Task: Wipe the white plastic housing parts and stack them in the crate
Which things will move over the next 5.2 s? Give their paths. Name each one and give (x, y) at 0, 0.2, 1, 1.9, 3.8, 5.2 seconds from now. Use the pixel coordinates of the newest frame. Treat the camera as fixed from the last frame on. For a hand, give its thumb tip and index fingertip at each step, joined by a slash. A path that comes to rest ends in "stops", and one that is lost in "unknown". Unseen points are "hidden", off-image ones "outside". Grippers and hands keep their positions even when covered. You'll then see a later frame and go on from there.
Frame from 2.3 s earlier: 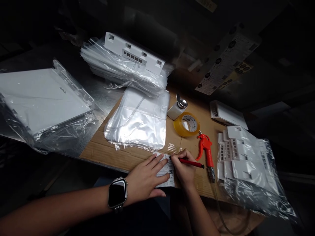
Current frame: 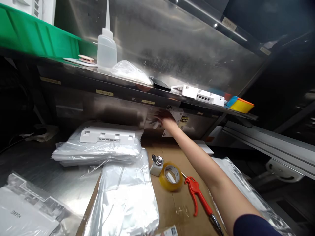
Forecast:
printed label card: hidden outside outside (195, 207) (200, 224) (183, 226)
small clear self-seal bag: hidden hidden hidden hidden (157, 151) outside
right hand: (161, 119)/(155, 118) (178, 152)/(174, 151) outside/(178, 219) (198, 212)/(193, 192) outside/(203, 234) outside

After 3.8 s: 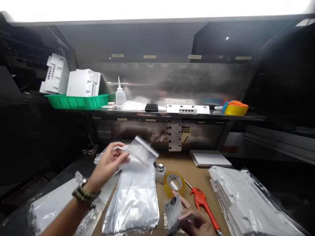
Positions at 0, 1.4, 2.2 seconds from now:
printed label card: (174, 210) (158, 206) (148, 225)
printed label card: (176, 227) (169, 222) (159, 203)
small clear self-seal bag: (141, 151) (146, 235) (148, 225)
left hand: (130, 152)/(125, 145) (150, 230)/(141, 220) (142, 216)/(142, 221)
right hand: (180, 220)/(177, 220) (176, 221)/(169, 220) (160, 204)/(159, 205)

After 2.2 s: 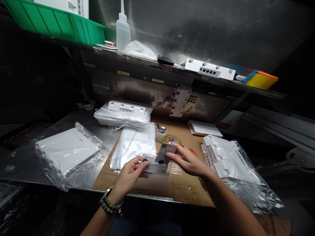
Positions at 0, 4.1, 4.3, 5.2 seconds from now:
printed label card: (155, 167) (157, 164) (166, 161) (183, 163)
printed label card: (166, 153) (179, 126) stops
small clear self-seal bag: (154, 167) (156, 166) (156, 156) (158, 158)
thin white peel-off strip: hidden (152, 169) (152, 150) (157, 146)
right hand: (167, 154)/(165, 155) (166, 175)/(160, 175) (167, 162)/(165, 165) (186, 160)/(191, 157)

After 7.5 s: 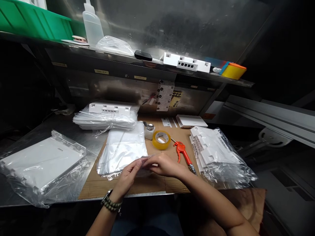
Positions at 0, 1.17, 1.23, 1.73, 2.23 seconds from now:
printed label card: hidden (155, 183) (159, 185) (164, 189) (158, 173)
small clear self-seal bag: (145, 167) (158, 180) (162, 181) (164, 184) (160, 166)
thin white peel-off strip: hidden (162, 174) (164, 177) (160, 159) (193, 150)
left hand: (142, 162)/(147, 159) (148, 155)/(158, 163) (152, 158)/(157, 164) (161, 166)/(161, 164) (149, 153)/(146, 149)
right hand: (148, 169)/(142, 170) (159, 162)/(161, 167) (161, 164)/(162, 166) (163, 163)/(163, 163) (206, 148)/(202, 152)

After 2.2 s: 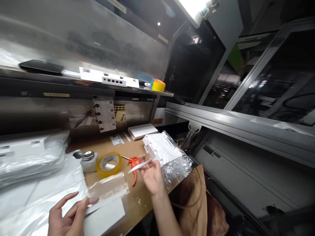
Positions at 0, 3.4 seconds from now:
right hand: (151, 158)/(149, 163) (189, 182)/(181, 172)

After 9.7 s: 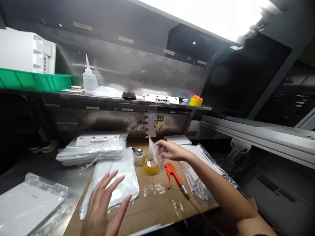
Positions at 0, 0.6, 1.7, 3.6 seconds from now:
printed label card: (155, 154) outside (136, 224) hidden
small clear self-seal bag: (156, 154) outside (135, 222) hidden
left hand: (132, 193)/(129, 174) (141, 212)/(145, 201) (123, 209)/(126, 206) unknown
right hand: (161, 155)/(155, 149) (145, 208)/(141, 203) (170, 171)/(171, 176) (220, 162)/(218, 163)

